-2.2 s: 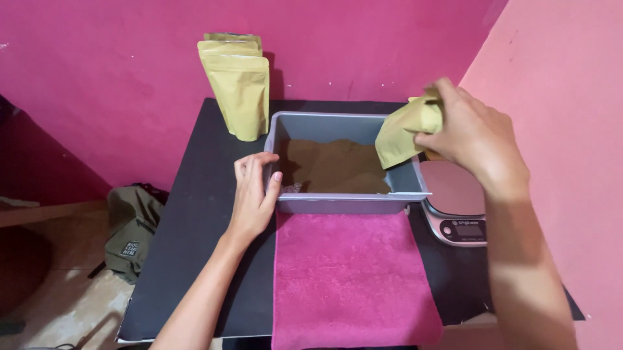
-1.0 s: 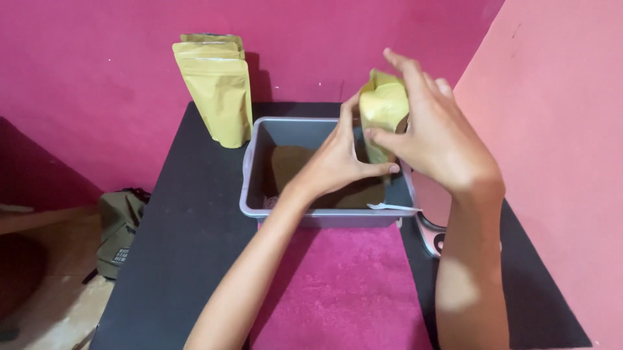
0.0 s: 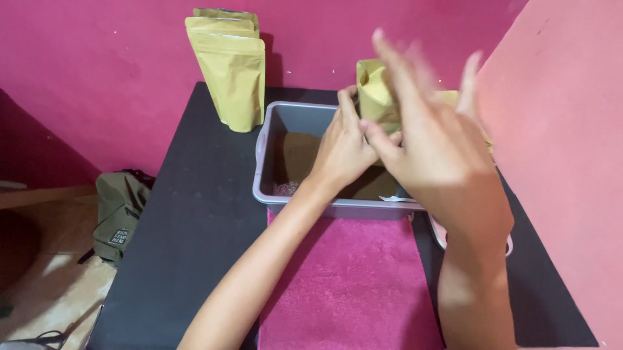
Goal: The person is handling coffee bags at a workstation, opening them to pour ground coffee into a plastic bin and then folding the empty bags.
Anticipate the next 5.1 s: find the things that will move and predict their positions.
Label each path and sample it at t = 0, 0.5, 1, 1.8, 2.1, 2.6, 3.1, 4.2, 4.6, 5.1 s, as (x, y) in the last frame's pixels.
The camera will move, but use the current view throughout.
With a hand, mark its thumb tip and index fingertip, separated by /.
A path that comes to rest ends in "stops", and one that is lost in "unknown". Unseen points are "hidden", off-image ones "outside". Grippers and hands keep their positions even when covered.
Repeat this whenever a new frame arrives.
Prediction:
yellow coffee pouch: (378, 102) (372, 101) (378, 96) (396, 100) (375, 98) (315, 151) (308, 168) (341, 171) (340, 182) (326, 232)
left hand: (401, 135)/(362, 93) (390, 131)/(359, 91) (388, 125)/(359, 97) (379, 112)/(363, 87) (392, 128)/(343, 72) (313, 170)/(306, 149) (311, 191)/(314, 185) (314, 209)/(321, 205) (259, 194)/(278, 147) (316, 192)/(310, 193)
right hand: (362, 126)/(376, 33) (351, 140)/(364, 86) (350, 145)/(376, 90) (368, 141)/(362, 89) (367, 129)/(382, 51) (355, 164)/(327, 145) (350, 179)/(325, 183) (390, 149)/(367, 152) (364, 166)/(364, 145) (335, 190)/(338, 184)

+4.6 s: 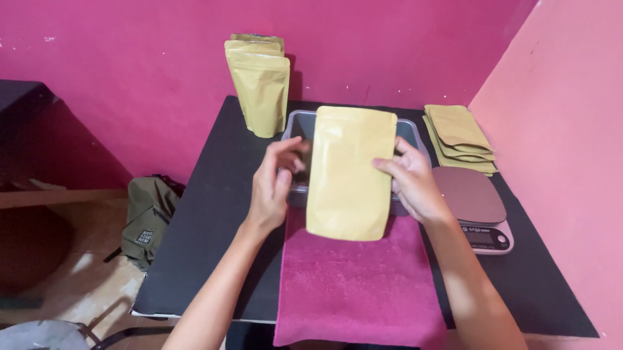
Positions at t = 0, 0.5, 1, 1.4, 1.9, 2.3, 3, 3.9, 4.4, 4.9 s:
yellow coffee pouch: (350, 173) (337, 213) (337, 219) (337, 221) (338, 217) (335, 214) (335, 212) (337, 215) (332, 204) (334, 207)
left hand: (284, 170)/(299, 138) (330, 177)/(324, 179) (336, 183)/(331, 183) (337, 184)/(329, 182) (342, 178)/(335, 177) (333, 168)/(322, 176) (326, 159)/(322, 171) (342, 176)/(332, 179) (327, 164)/(323, 172) (307, 160)/(316, 177)
right hand: (371, 158)/(371, 141) (346, 176)/(349, 172) (336, 186)/(344, 182) (333, 187)/(342, 180) (333, 181)/(342, 177) (338, 172)/(341, 185) (354, 161)/(348, 184) (334, 175)/(340, 174) (347, 164)/(343, 179) (372, 167)/(357, 187)

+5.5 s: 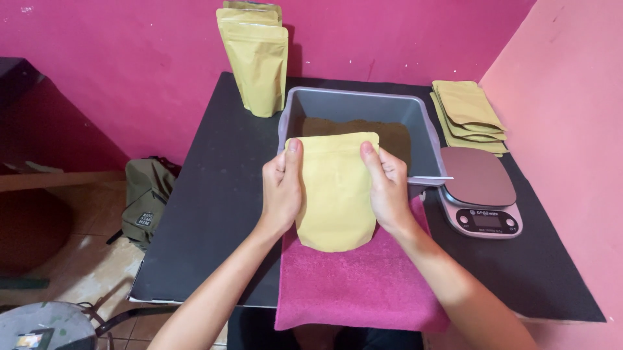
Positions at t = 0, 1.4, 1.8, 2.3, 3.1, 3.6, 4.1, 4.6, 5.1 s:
yellow coffee pouch: (335, 192) (444, 86) (492, 75) (467, 103) (469, 108) stops
yellow coffee pouch: (257, 71) (257, 71) (257, 71) (257, 71) (257, 71) (257, 71) (257, 75) (195, 184) (247, 207)
left hand: (289, 144)/(303, 169) (351, 189)/(348, 179) (360, 189)/(359, 179) (362, 189)/(361, 180) (350, 178)/(347, 170) (243, 96)/(219, 80) (259, 91)/(241, 88) (206, 208)/(184, 188) (235, 272)/(225, 241)
right hand: (372, 150)/(360, 166) (509, 177)/(497, 162) (522, 100)/(503, 87) (480, 122)/(484, 123) (484, 114)/(469, 117) (293, 263)/(299, 260) (294, 255)/(298, 254) (304, 254)/(295, 248) (287, 178)/(261, 204)

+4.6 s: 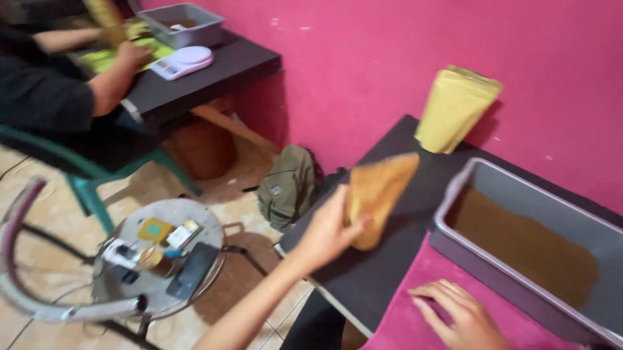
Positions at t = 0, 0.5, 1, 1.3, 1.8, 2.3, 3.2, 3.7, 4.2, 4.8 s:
yellow coffee pouch: (377, 197) (419, 243) (379, 288) (412, 272) (408, 286) (394, 299) (364, 333) (431, 305) outside (544, 223)
left hand: (370, 218)/(361, 194) (410, 285)/(402, 256) (395, 288)/(386, 285) (413, 300)/(395, 291) (393, 291)/(392, 278) (406, 328)/(401, 252) (360, 313)/(359, 296) (456, 333)/(440, 251) (467, 202)/(468, 182) (487, 243)/(501, 194)
right hand: (419, 305)/(413, 295) (455, 235)/(414, 241) (424, 274)/(400, 268) (417, 274)/(394, 281) (420, 287)/(412, 282) (432, 298)/(432, 279) (416, 347)/outside outside/(450, 315) outside (557, 247)/(567, 189)

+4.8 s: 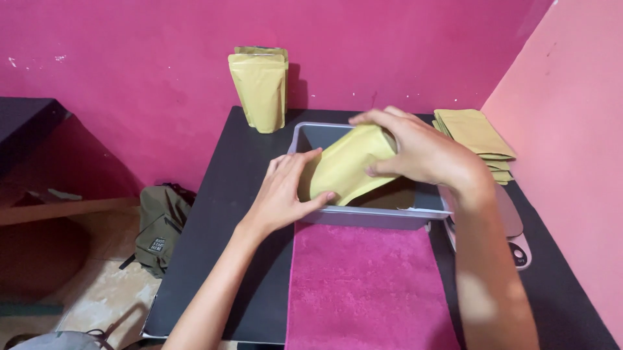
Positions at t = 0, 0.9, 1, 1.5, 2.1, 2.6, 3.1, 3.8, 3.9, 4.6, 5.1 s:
yellow coffee pouch: (350, 165) (326, 155) (325, 159) (314, 166) (332, 147) (332, 134) (330, 138) (326, 141) (321, 145) (329, 159) (325, 161)
left hand: (331, 200)/(321, 152) (339, 189)/(299, 147) (339, 191)/(298, 149) (338, 190)/(293, 146) (356, 177)/(300, 114) (345, 194)/(291, 130) (339, 191)/(298, 132) (330, 190)/(305, 151) (330, 189)/(306, 151) (340, 192)/(302, 145) (336, 186)/(299, 140)
right hand: (369, 178)/(355, 125) (334, 157)/(338, 98) (333, 158)/(347, 77) (310, 167)/(318, 99) (338, 149)/(333, 110) (352, 111)/(361, 102) (337, 143)/(347, 114) (323, 125)/(379, 41) (316, 167)/(322, 111) (321, 176)/(322, 117) (327, 180)/(317, 145)

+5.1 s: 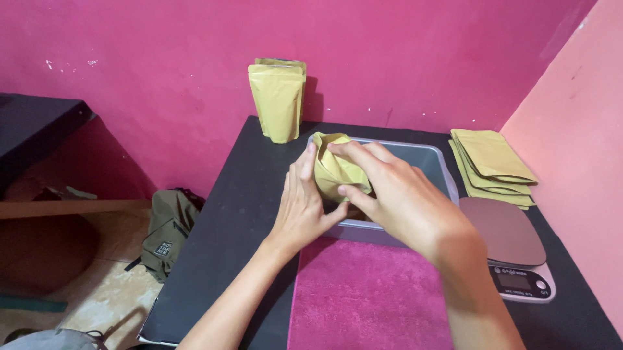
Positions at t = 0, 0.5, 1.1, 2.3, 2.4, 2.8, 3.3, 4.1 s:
yellow coffee pouch: (338, 170) (340, 173) (343, 174) (342, 179) (340, 183) (341, 181) (344, 186) (334, 186)
left hand: (347, 198)/(312, 148) (356, 205)/(316, 149) (338, 184)/(341, 169) (338, 194)/(342, 198) (333, 194)/(341, 195) (331, 187)/(338, 188) (336, 190)/(342, 193) (325, 177)/(294, 142)
right hand: (338, 189)/(330, 153) (337, 191)/(331, 159) (343, 164)/(357, 148) (350, 172)/(334, 163) (349, 175)/(331, 164) (352, 179)/(338, 165) (359, 188)/(344, 172) (359, 178)/(337, 170)

